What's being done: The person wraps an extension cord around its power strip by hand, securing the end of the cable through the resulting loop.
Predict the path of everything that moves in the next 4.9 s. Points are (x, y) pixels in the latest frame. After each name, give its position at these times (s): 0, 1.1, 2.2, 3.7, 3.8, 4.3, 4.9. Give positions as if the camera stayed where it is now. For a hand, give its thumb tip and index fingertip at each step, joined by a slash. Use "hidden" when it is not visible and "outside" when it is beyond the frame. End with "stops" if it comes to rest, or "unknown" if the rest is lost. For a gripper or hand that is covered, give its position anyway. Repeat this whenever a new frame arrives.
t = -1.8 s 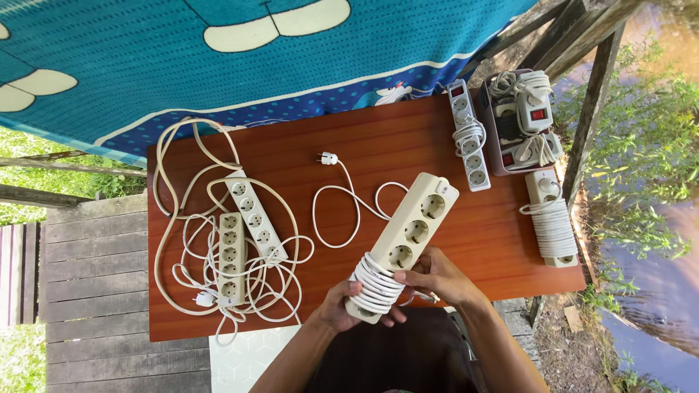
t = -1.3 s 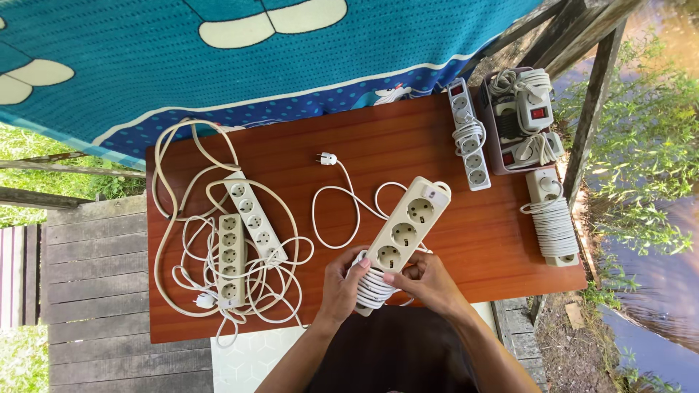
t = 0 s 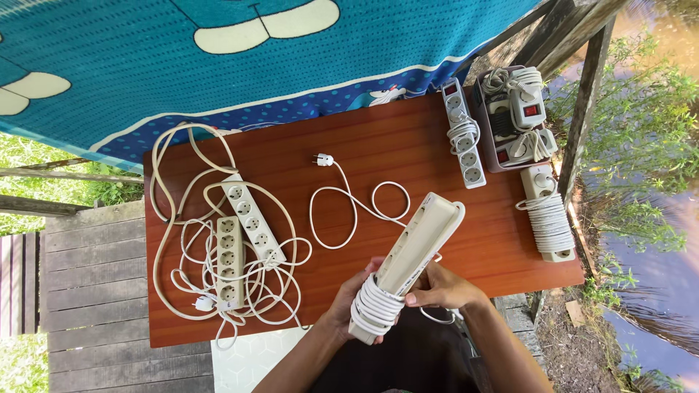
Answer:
cream power strip with white cord: (404, 265) (352, 228) (139, 171) (150, 157) (163, 161) (331, 208) (373, 231)
left hand: (367, 262)/(402, 268) (347, 278)/(332, 233) (175, 206)/(128, 187) (167, 228)/(139, 192) (179, 236)/(151, 191) (317, 263)/(306, 212) (360, 276)/(351, 233)
right hand: (409, 305)/(384, 264) (413, 289)/(412, 291) (563, 251)/(560, 251) (408, 269)/(377, 272) (420, 252)/(408, 263) (410, 232)/(408, 217) (385, 257)/(375, 231)

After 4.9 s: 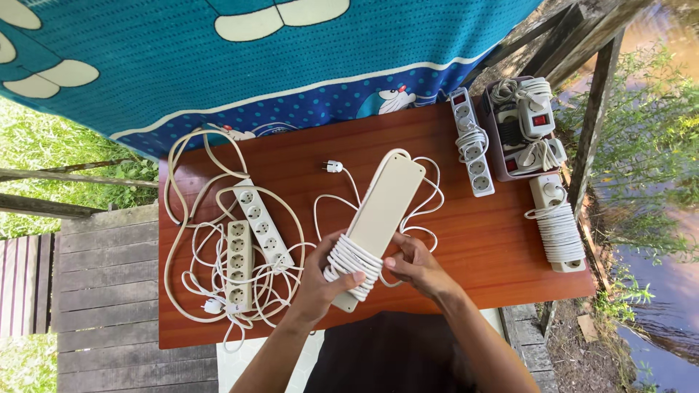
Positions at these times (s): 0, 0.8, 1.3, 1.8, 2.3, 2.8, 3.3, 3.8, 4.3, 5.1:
cream power strip with white cord: (375, 231) (406, 236) (384, 236) (397, 256) (394, 263) (395, 262) (399, 245) (401, 254) (402, 243) (390, 256)
left hand: (361, 275)/(353, 234) (398, 312)/(369, 241) (372, 289)/(364, 248) (361, 283)/(386, 267) (358, 270)/(390, 278) (357, 263)/(402, 284) (389, 292)/(367, 248) (382, 301)/(379, 260) (405, 310)/(370, 245) (375, 310)/(375, 254)
right hand: (386, 257)/(377, 232) (386, 260)/(389, 243) (394, 264)/(389, 240) (399, 287)/(390, 262) (393, 298)/(388, 266) (398, 295)/(396, 242) (388, 271)/(393, 263) (396, 275)/(396, 262) (389, 261)/(390, 262) (401, 283)/(386, 245)

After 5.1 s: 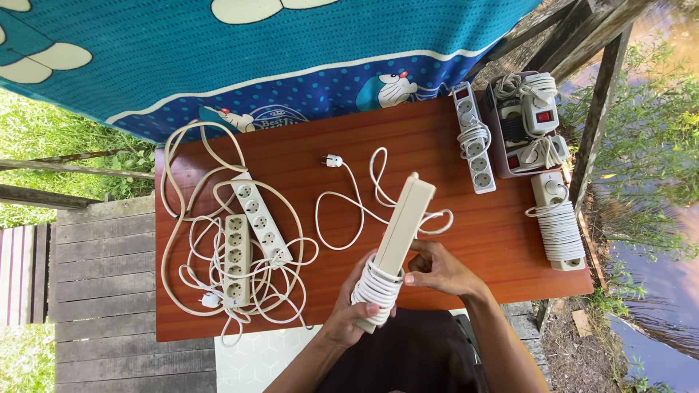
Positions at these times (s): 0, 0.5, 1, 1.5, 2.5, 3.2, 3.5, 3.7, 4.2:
cream power strip with white cord: (392, 253) (405, 252) (397, 254) (394, 253) (415, 248) (394, 256) (401, 268) (398, 266) (402, 251)
left hand: (376, 308)/(377, 251) (379, 284)/(382, 254) (386, 293)/(373, 256) (382, 288)/(367, 253) (400, 301)/(381, 248) (369, 301)/(391, 276) (358, 295)/(405, 287) (350, 284)/(403, 285) (398, 307)/(376, 249)
right hand: (402, 280)/(387, 241) (392, 268)/(397, 245) (398, 273)/(396, 269) (408, 275)/(399, 250) (395, 271)/(401, 256) (407, 272)/(397, 246) (407, 289)/(388, 253) (398, 289)/(390, 254) (387, 273)/(392, 260)

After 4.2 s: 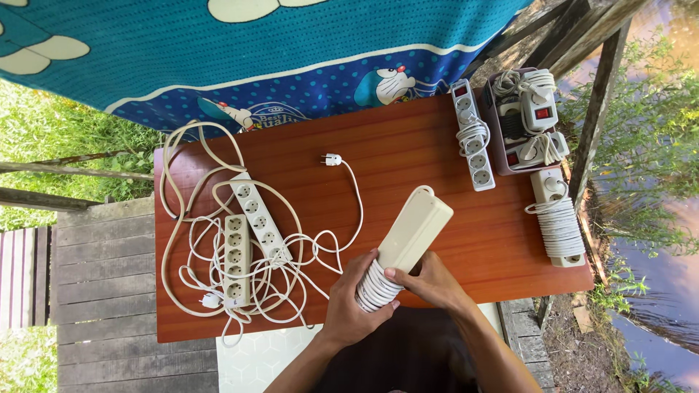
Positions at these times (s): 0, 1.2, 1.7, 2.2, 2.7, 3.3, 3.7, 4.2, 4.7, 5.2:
cream power strip with white cord: (402, 250) (394, 266) (386, 264) (391, 272) (397, 255) (381, 241) (379, 250) (391, 267) (403, 249) (378, 242)
left hand: (398, 305)/(376, 248) (361, 286)/(390, 285) (366, 264)/(388, 261) (367, 266)/(400, 283) (383, 279)/(388, 266) (385, 295)/(364, 243) (362, 295)/(384, 268) (347, 278)/(399, 284) (394, 291)/(374, 237) (381, 293)/(365, 243)
right hand: (388, 271)/(392, 258) (404, 284)/(406, 275) (396, 282)/(396, 275) (410, 288)/(391, 254) (393, 280)/(395, 252) (400, 271)/(396, 239) (404, 268)/(393, 254) (403, 286)/(395, 246) (391, 274)/(393, 266) (403, 286)/(400, 253)

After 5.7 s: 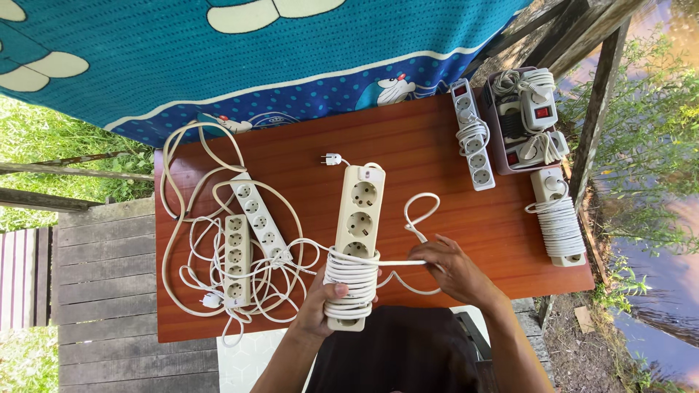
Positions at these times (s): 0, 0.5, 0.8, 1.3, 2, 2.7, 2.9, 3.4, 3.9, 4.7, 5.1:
cream power strip with white cord: (355, 248) (275, 223) (164, 217) (296, 223) (309, 217) (318, 209) (320, 222) (365, 264) (382, 251) (376, 255) (380, 242)
left hand: (347, 289)/(368, 260) (274, 264)/(291, 231) (175, 256)/(186, 216) (295, 258)/(295, 232) (320, 250)/(300, 221) (326, 253)/(293, 214) (322, 264)/(303, 225) (335, 297)/(379, 277) (366, 293)/(361, 244) (370, 301)/(365, 252) (387, 296)/(352, 236)
right hand: (423, 267)/(410, 258) (504, 251)/(490, 243) (544, 273)/(531, 262) (513, 229)/(520, 216) (319, 321)/(346, 239) (341, 260)/(333, 260) (370, 246)/(364, 249) (387, 277)/(372, 253) (385, 272)/(384, 248) (391, 271)/(381, 260) (384, 259)/(376, 251)

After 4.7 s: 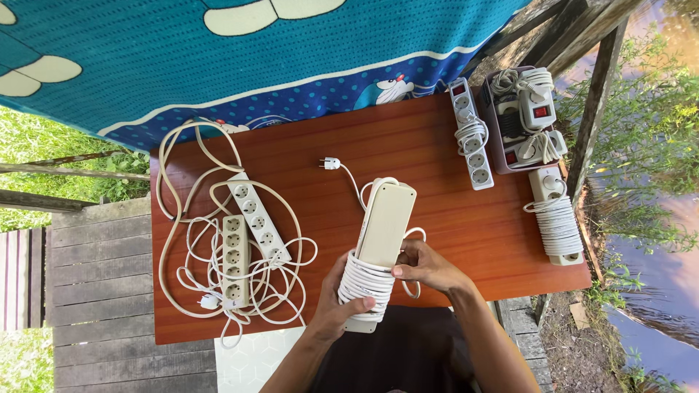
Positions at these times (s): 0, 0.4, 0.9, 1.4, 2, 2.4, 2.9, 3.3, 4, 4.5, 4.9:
cream power strip with white cord: (377, 255) (380, 242) (364, 251) (378, 270) (370, 258) (376, 275) (386, 265) (366, 248) (302, 258) (134, 269) (139, 252)
left hand: (371, 302)/(365, 252) (387, 297)/(352, 236) (375, 297)/(346, 240) (355, 314)/(393, 278) (378, 292)/(354, 244) (368, 311)/(371, 261) (386, 317)/(376, 253) (379, 289)/(358, 244) (289, 292)/(328, 248) (118, 319)/(154, 248) (121, 301)/(149, 247)
right hand: (392, 272)/(381, 261) (384, 259)/(377, 251) (383, 272)/(391, 227) (386, 284)/(379, 263) (381, 282)/(383, 252) (392, 295)/(383, 258) (389, 285)/(391, 252) (381, 296)/(391, 246) (469, 253)/(457, 260) (506, 262)/(506, 265) (495, 275)/(497, 247)

